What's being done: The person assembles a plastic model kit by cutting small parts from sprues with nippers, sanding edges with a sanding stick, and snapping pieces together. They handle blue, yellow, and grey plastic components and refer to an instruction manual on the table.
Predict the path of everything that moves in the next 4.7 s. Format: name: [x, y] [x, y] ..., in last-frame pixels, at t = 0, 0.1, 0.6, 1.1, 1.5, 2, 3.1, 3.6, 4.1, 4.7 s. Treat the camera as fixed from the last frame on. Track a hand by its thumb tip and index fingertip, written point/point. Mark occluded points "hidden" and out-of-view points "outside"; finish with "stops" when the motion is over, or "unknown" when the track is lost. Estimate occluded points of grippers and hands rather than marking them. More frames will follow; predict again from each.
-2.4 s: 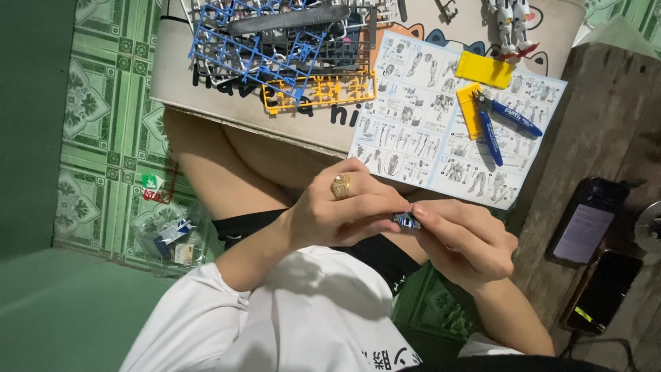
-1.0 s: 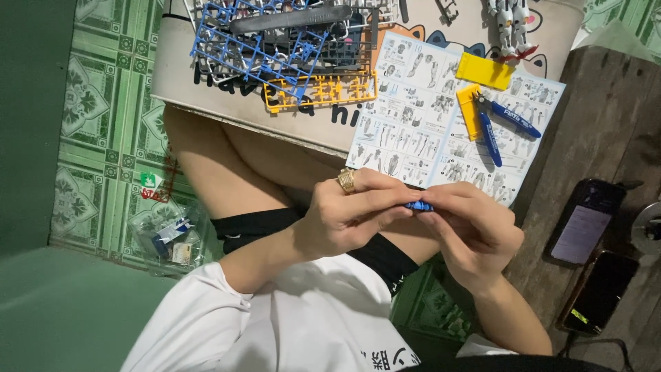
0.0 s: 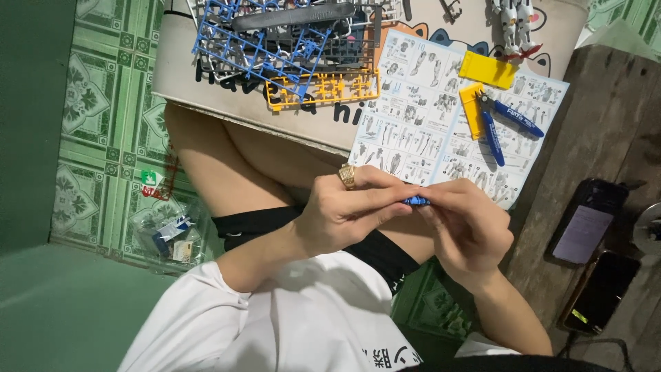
small blue plastic part: [417, 200] [416, 201] [414, 200] [410, 178] [404, 174] [409, 176] [402, 114] [400, 123] stops
small grey plastic part: hidden hidden hidden hidden hidden hidden [434, 134] [425, 161] [412, 178] [401, 171]
tiny yellow plastic part: hidden hidden hidden hidden hidden hidden [434, 141] [428, 167] [416, 184] [411, 173]
flat orange-yellow prying tool: [472, 110] [472, 110] [472, 110] [472, 110] [472, 110] [472, 110] [472, 110] [472, 110] [483, 82] [461, 111]
left hand: [407, 206]/[414, 192] [407, 206]/[414, 193] [408, 205]/[412, 193] [408, 183]/[413, 169] [402, 179]/[407, 166] [405, 184]/[409, 167] [405, 126]/[411, 98] [427, 171]/[436, 147] [413, 185]/[426, 173] [402, 182]/[408, 165]
right hand: [425, 203]/[421, 192] [425, 202]/[419, 192] [424, 203]/[419, 192] [422, 184]/[416, 170] [412, 174]/[407, 164] [416, 178]/[411, 163] [443, 131]/[446, 117] [437, 155]/[440, 146] [462, 118]/[470, 98] [458, 122]/[464, 100]

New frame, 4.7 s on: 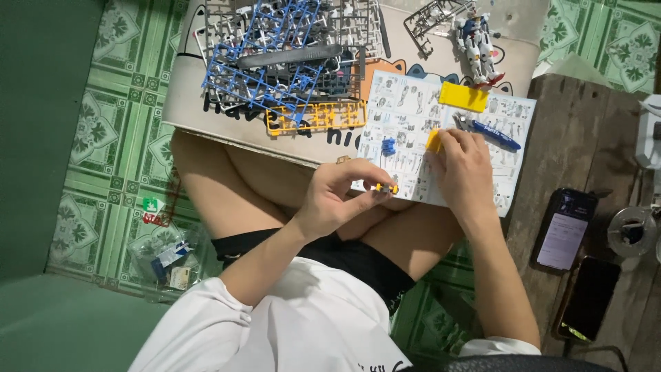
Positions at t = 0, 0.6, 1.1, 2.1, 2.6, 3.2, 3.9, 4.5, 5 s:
small grey plastic part: [385, 189] [385, 193] [382, 203] [396, 223] hidden hidden hidden hidden [393, 222]
tiny yellow plastic part: [393, 190] [392, 194] [389, 205] hidden hidden hidden hidden [392, 233] hidden
flat orange-yellow prying tool: [435, 142] [434, 152] [437, 184] [416, 232] [411, 233] [407, 235] [409, 233] [420, 231] [414, 231]
left hand: [387, 199]/[390, 184] [382, 203]/[382, 189] [384, 214]/[382, 202] [386, 225]/[395, 218] [387, 230]/[394, 224] [386, 231]/[393, 225] [390, 233]/[393, 225] [392, 237]/[386, 229] [385, 231]/[390, 216]
right hand: [434, 152]/[437, 133] [435, 158]/[440, 142] [441, 191]/[430, 168] [422, 238]/[420, 221] [421, 239]/[418, 223] [416, 243]/[417, 226] [414, 245]/[414, 226] [424, 239]/[421, 223] [416, 238]/[414, 223]

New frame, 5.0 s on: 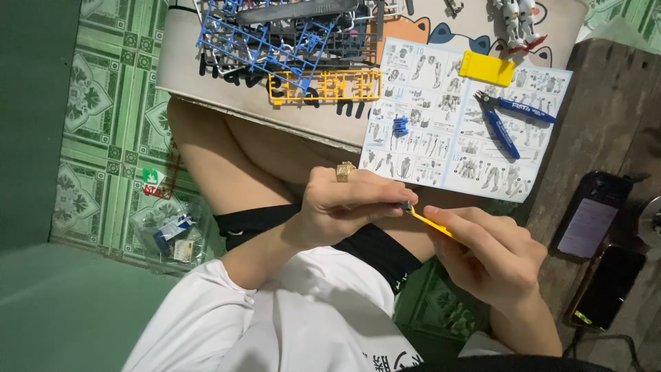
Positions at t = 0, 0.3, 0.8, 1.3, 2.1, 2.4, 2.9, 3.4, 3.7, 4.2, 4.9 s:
small grey plastic part: [407, 207] [407, 204] [404, 205] [403, 199] [420, 190] [416, 189] [427, 176] [435, 172] [434, 171] [422, 157] [421, 128]
tiny yellow plastic part: hidden hidden hidden hidden hidden hidden hidden hidden [420, 162] [412, 151] [418, 122]
flat orange-yellow prying tool: [436, 225] [432, 222] [422, 218] [433, 216] [468, 200] [475, 202] [485, 196] [520, 224] [546, 220] [508, 206] [467, 145]
left hand: [397, 216]/[404, 201] [397, 215]/[403, 200] [399, 212]/[404, 200] [396, 204]/[404, 186] [409, 195]/[420, 177] [417, 207]/[425, 169] [432, 191]/[441, 157] [433, 181]/[448, 154] [417, 155]/[440, 165] [407, 142]/[433, 154] [413, 117]/[427, 139]
right hand: [431, 223]/[431, 208] [428, 222]/[430, 205] [431, 219]/[420, 208] [435, 210]/[426, 203] [427, 203]/[440, 177] [432, 203]/[445, 178] [423, 190]/[448, 163] [440, 185]/[455, 166] [461, 178]/[454, 168] [446, 184]/[446, 168] [442, 144]/[433, 143]

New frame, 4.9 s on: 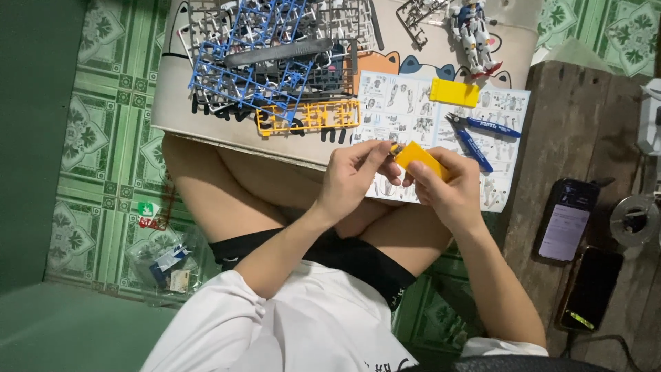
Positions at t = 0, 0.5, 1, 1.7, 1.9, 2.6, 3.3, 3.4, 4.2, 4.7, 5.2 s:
small grey plastic part: [395, 151] [392, 146] [388, 157] [383, 115] [385, 126] [388, 232] [386, 249] [384, 250] [390, 248] [398, 248] [405, 253]
tiny yellow plastic part: [393, 147] [391, 145] [388, 154] [358, 167] stops
flat orange-yellow prying tool: [420, 161] [417, 159] [414, 167] [436, 138] [427, 136] [413, 151] stops
blue-handled nippers: [475, 134] [475, 134] [475, 134] [475, 134] [475, 134] [467, 132] [463, 133] [463, 131] [490, 154] [487, 202] [458, 251]
left hand: [387, 142]/[401, 160] [385, 141]/[393, 167] [385, 148]/[389, 174] [380, 118]/[387, 126] [379, 125]/[385, 129] [380, 231]/[384, 218] [377, 248]/[374, 243] [374, 247]/[372, 243] [376, 245]/[376, 247] [383, 247]/[386, 245] [386, 246]/[385, 247]
right hand: [416, 164]/[409, 164] [411, 162]/[405, 160] [407, 171]/[401, 168] [425, 141]/[426, 126] [427, 145]/[426, 128] [461, 156]/[469, 131] [464, 149]/[476, 121] [463, 146]/[477, 119] [516, 141]/[493, 121] [488, 206]/[469, 187] [420, 261]/[425, 241]

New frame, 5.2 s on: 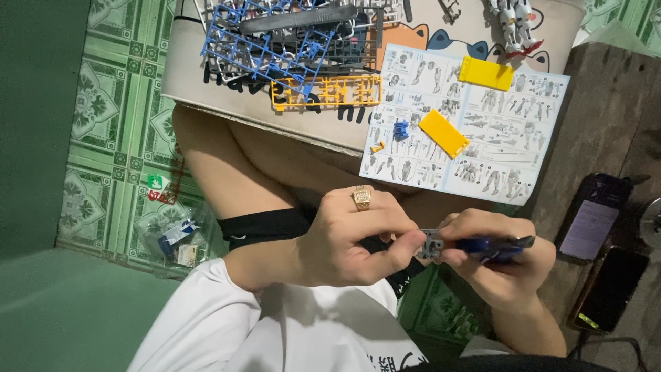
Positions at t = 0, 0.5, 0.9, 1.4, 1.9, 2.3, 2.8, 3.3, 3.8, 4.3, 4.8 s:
small grey plastic part: [431, 245] [433, 245] [434, 248] [436, 235] [430, 214] [435, 219] [437, 208] [416, 147] [398, 118] stops
tiny yellow plastic part: [377, 148] [377, 148] [377, 148] [377, 148] [377, 148] [377, 148] [377, 148] hidden hidden hidden [425, 207]
blue-handled nippers: [494, 247] [491, 243] [489, 243] [488, 231] [484, 210] [488, 213] [484, 215] [496, 185] [470, 149] [457, 160] [467, 217]
left hand: [413, 237]/[411, 238] [417, 242]/[415, 245] [422, 246]/[415, 248] [423, 226]/[424, 216] [417, 206]/[421, 205] [420, 212]/[425, 210] [415, 210]/[420, 194] [406, 150]/[412, 140] [389, 131]/[388, 122] [384, 149]/[381, 147] [421, 221]/[420, 213]
right hand: [446, 254]/[452, 232] [443, 249]/[447, 237] [443, 248]/[444, 238] [437, 230]/[437, 226] [436, 210]/[436, 208] [434, 215]/[437, 216] [440, 213]/[439, 216] [452, 185]/[444, 184] [447, 162]/[447, 137] [434, 169]/[429, 153] [437, 216]/[429, 208]

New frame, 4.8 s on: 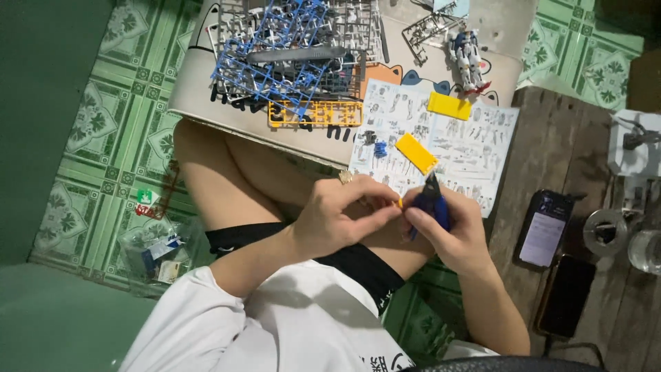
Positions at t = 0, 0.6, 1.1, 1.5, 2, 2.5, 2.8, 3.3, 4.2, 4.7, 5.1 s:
tiny yellow plastic part: [400, 204] [399, 225] [326, 161] [325, 156] hidden hidden hidden hidden hidden hidden [407, 179]
blue-handled nippers: [432, 203] [435, 208] [391, 169] [402, 176] [420, 168] [419, 178] [450, 182] [551, 199] [563, 22] [526, 113] [482, 147]
instruction manual booklet: [432, 147] [432, 147] [401, 124] [400, 121] [401, 123] [402, 124] [411, 125] [451, 126] [456, 127] stops
white and blue robot model figure: [466, 58] [466, 58] [466, 58] [466, 58] [466, 58] [466, 58] [466, 58] [466, 58] [559, 2] [504, 110] [496, 102]
left hand: [396, 209]/[395, 201] [397, 228]/[398, 217] [332, 166]/[330, 163] [330, 161]/[329, 156] [330, 158]/[332, 156] [345, 146]/[345, 141] [371, 133]/[371, 130] [455, 178]/[455, 161] [445, 187]/[436, 177] [460, 178]/[456, 170] [395, 187]/[401, 173]
right hand: [409, 212]/[403, 206] [410, 220]/[403, 219] [390, 184]/[391, 147] [395, 181]/[399, 155] [391, 180]/[429, 137] [412, 180]/[412, 164] [440, 180]/[440, 174] [521, 167]/[569, 167] [529, 40]/[564, 15] [505, 118]/[540, 99] [465, 160]/[453, 136]

